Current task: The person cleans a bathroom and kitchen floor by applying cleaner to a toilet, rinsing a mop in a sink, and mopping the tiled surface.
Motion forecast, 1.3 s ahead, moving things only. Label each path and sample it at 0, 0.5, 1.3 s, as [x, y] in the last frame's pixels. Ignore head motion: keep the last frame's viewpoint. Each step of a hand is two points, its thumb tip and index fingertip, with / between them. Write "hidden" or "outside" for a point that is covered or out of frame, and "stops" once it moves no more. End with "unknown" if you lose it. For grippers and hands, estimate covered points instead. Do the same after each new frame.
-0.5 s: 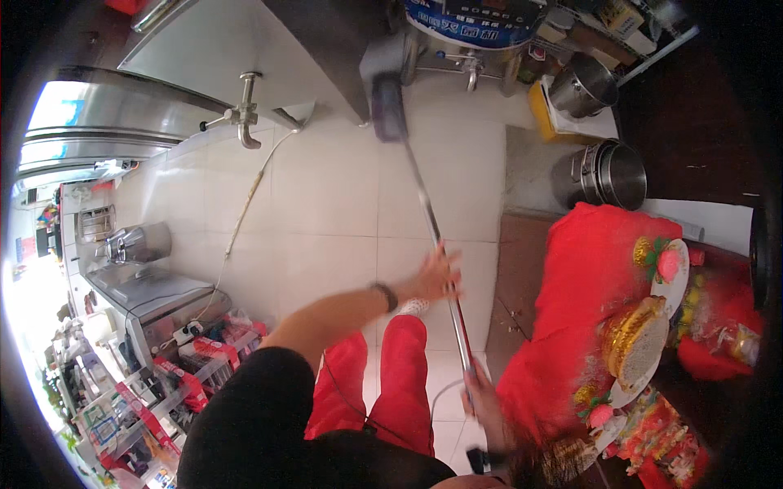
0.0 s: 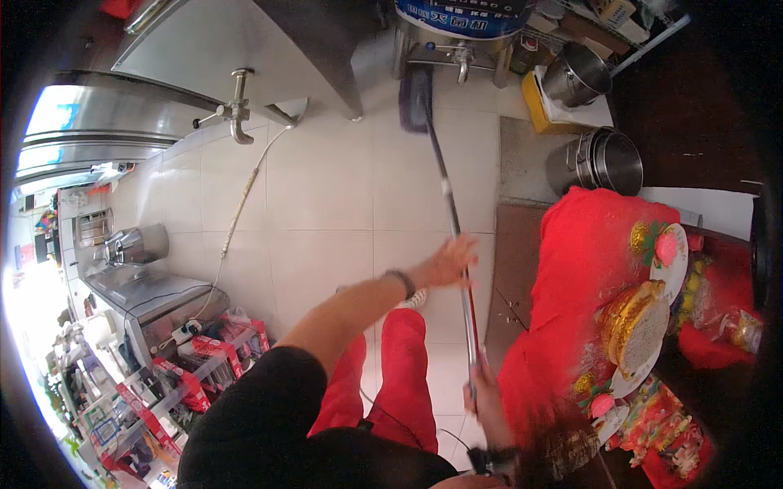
flat mop with metal handle: [447, 187] [447, 200] [349, 226]
left hand: [472, 285]/[474, 261] [463, 288]/[458, 265] [385, 267]/[383, 247]
right hand: [474, 367]/[475, 353] [462, 368]/[466, 353] [406, 370]/[417, 344]

